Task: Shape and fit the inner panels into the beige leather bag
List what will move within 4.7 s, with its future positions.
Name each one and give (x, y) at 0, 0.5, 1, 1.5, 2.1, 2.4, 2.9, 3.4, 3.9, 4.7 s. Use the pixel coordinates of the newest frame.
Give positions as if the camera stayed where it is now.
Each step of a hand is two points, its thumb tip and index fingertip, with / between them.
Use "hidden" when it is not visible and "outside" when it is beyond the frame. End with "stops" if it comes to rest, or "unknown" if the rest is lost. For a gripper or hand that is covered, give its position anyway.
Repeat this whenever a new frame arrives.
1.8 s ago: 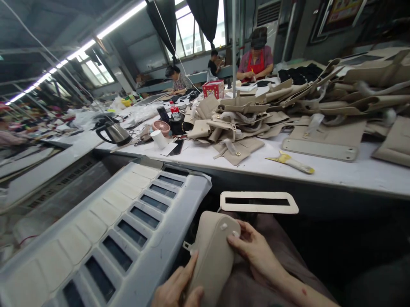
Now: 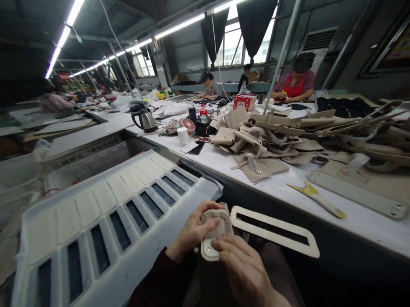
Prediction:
beige leather bag with studded base: (215, 252) (221, 262) (222, 257) (219, 259) (217, 257) (216, 256) (215, 252) (215, 258) (217, 260) (213, 263)
left hand: (220, 220)/(219, 211) (220, 216)/(222, 209) (184, 218)/(213, 206) (213, 223)/(209, 209) (212, 217)/(207, 210) (213, 215)/(208, 210) (196, 207)/(209, 205) (215, 230)/(210, 210) (211, 232)/(217, 230) (209, 243)/(209, 237)

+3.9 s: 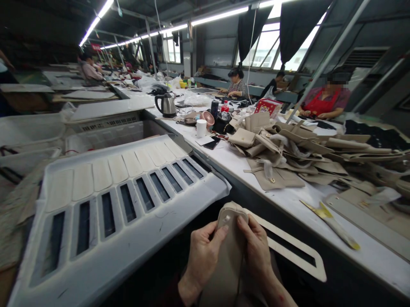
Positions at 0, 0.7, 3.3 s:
beige leather bag with studded base: (227, 254) (222, 256) outside
left hand: (227, 227)/(229, 226) (221, 237)/(219, 231) outside
right hand: (239, 219)/(238, 226) (238, 232)/(238, 239) (132, 303)/(145, 273)

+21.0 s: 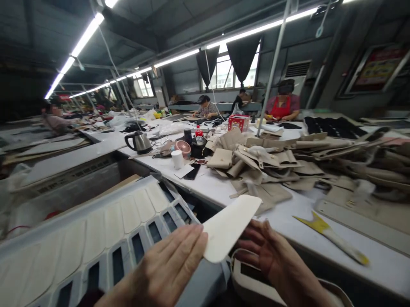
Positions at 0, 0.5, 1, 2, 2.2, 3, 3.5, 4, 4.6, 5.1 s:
beige leather bag with open base: (275, 286) outside (284, 298) (289, 301) (286, 300) (284, 299) (285, 295) (287, 295) stops
cream slotted frame panel: (263, 280) (302, 300) (280, 288) hidden hidden hidden hidden hidden hidden hidden
cream solid oblong panel: (227, 227) (341, 238) (301, 245) (291, 286) (289, 289) (287, 283) (287, 285) (290, 288) stops
left hand: (191, 263)/(209, 241) (243, 279)/(243, 273) (232, 258)/(253, 260) (229, 259)/(241, 259) (230, 258)/(243, 258) (229, 259)/(239, 255) (230, 256)/(237, 251) unknown
right hand: (261, 221)/(243, 221) (353, 248)/(329, 218) (324, 261)/(301, 240) (299, 284)/(275, 272) (299, 282)/(273, 261) (253, 279)/(247, 270) (245, 281)/(247, 273) (246, 281)/(242, 268) stops

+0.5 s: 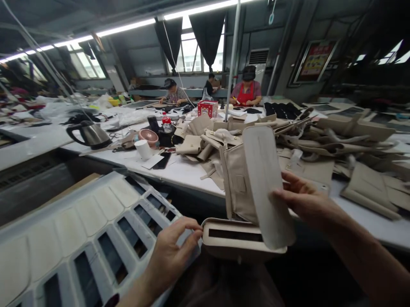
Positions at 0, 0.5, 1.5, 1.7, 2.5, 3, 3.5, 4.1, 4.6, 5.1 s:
cream solid oblong panel: (268, 188) (246, 201) (243, 233) (243, 237) (240, 232) (241, 234) (243, 235) stops
left hand: (199, 236)/(201, 232) (201, 227)/(218, 225) (199, 229)/(210, 227) (199, 228)/(212, 225) (199, 229)/(209, 224) (200, 227)/(207, 221) unknown
right hand: (272, 192)/(264, 176) (258, 207)/(247, 197) (248, 230)/(233, 227) (250, 229)/(233, 220) (217, 237)/(212, 233) (211, 241)/(213, 235) (212, 241)/(209, 232) stops

